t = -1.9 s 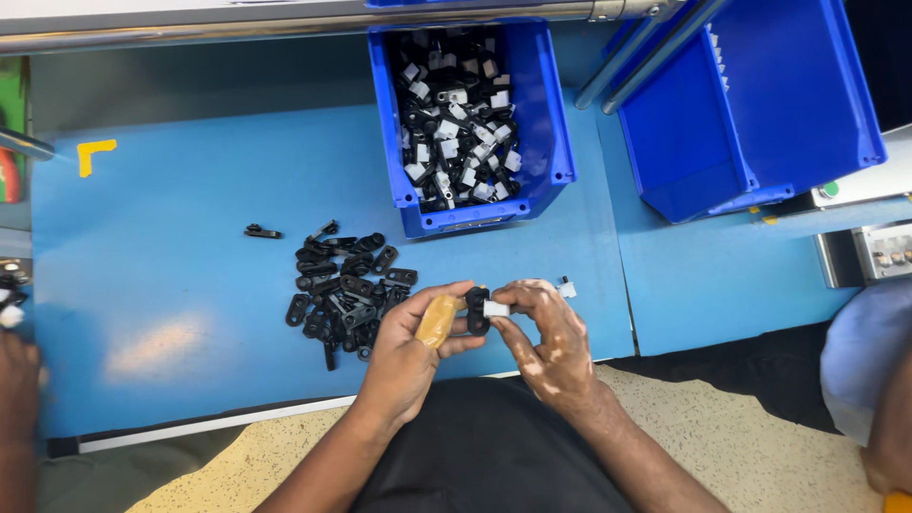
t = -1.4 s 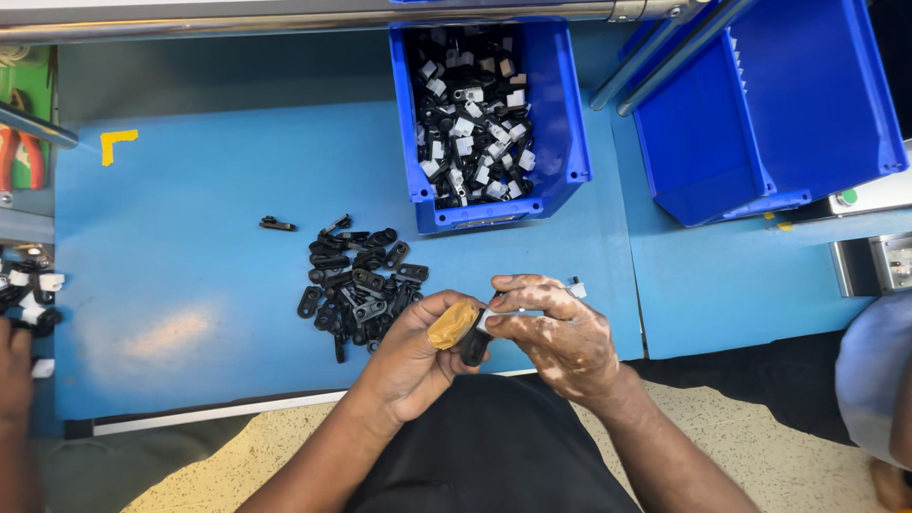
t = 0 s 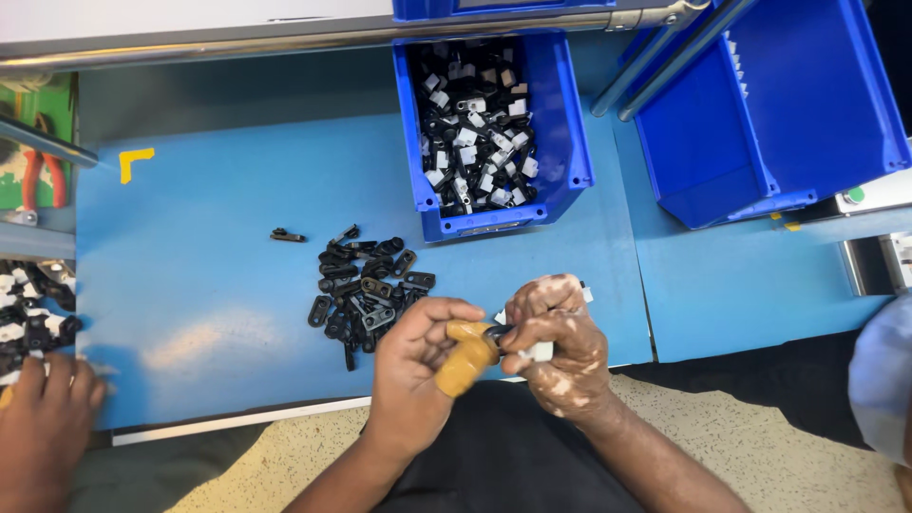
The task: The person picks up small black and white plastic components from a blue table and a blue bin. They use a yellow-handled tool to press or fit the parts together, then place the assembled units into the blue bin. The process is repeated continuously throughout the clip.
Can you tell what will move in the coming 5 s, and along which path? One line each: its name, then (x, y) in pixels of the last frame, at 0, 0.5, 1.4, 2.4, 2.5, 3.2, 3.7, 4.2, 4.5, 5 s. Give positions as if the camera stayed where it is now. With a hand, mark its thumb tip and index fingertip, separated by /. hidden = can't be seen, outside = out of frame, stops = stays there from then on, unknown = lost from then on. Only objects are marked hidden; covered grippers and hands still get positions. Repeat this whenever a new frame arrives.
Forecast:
black and white plastic clip assembly: (524, 345) (506, 322) (480, 344) (480, 112) stops
black and white plastic clip assembly: hidden hidden hidden (491, 294) (491, 303) (496, 317) (508, 327) (520, 339) (498, 316) (494, 335)
left hand: (481, 344)/(473, 317) (476, 307)/(467, 284) (441, 310)/(455, 274) (468, 298)/(483, 280) (466, 301)/(482, 288) (481, 338)/(475, 310) (489, 336)/(483, 303) (480, 344)/(470, 313) (482, 322)/(469, 293) (476, 326)/(469, 299)
right hand: (495, 362)/(510, 341) (489, 351)/(511, 314) (492, 358)/(506, 294) (510, 308)/(516, 283) (509, 309)/(512, 286) (499, 335)/(504, 303) (498, 349)/(517, 314) (490, 352)/(506, 334) (491, 346)/(498, 317) (487, 353)/(513, 329)

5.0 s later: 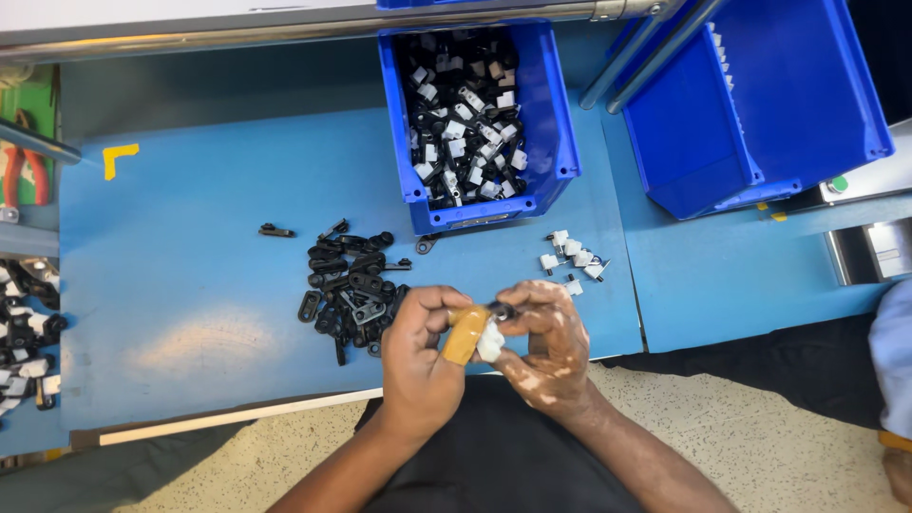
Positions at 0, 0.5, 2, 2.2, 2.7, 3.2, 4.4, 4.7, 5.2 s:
black and white plastic clip assembly: (493, 332) (496, 345) (500, 80) stops
black and white plastic clip assembly: hidden hidden (491, 326) (505, 333) (517, 320) (505, 333) (503, 320) (506, 332) (511, 332)
left hand: (474, 323)/(467, 296) (450, 299)/(461, 274) (474, 314)/(491, 321) (487, 342)/(488, 321) (485, 346)/(497, 319) (491, 330)/(479, 294) (483, 311)/(468, 286) (488, 323)/(482, 296) (455, 313)/(440, 290)
right hand: (485, 350)/(512, 326) (504, 358)/(505, 329) (513, 338)/(514, 329) (516, 337)/(511, 318) (520, 334)/(528, 307) (502, 345)/(521, 317) (489, 352)/(507, 310) (477, 362)/(519, 326) (500, 349)/(508, 314)

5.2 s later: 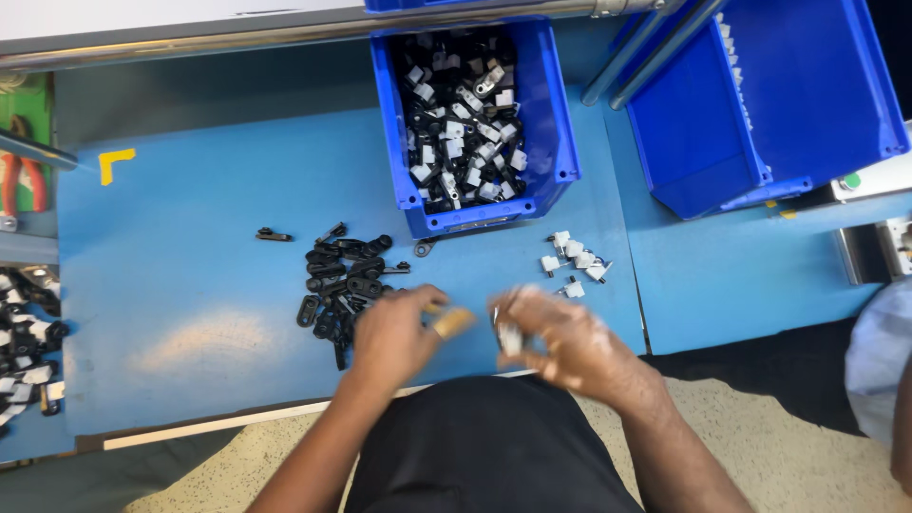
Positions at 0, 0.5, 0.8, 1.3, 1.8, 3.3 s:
pile of black plastic parts: (343, 284) (343, 284) (391, 296) (382, 304) (389, 296) (381, 300)
cluster of small white plastic parts: (573, 259) (571, 246) (514, 273) (505, 285) (506, 297) (512, 273)
left hand: (452, 315)/(437, 291) (342, 228)/(314, 209) (426, 271)/(412, 242) (458, 263)/(449, 228) (478, 304)/(478, 288) (474, 335)/(478, 314)
right hand: (497, 351)/(504, 316) (560, 250)/(581, 221) (501, 284)/(507, 257) (506, 296)/(493, 276) (509, 290)/(501, 267) (495, 338)/(491, 323)

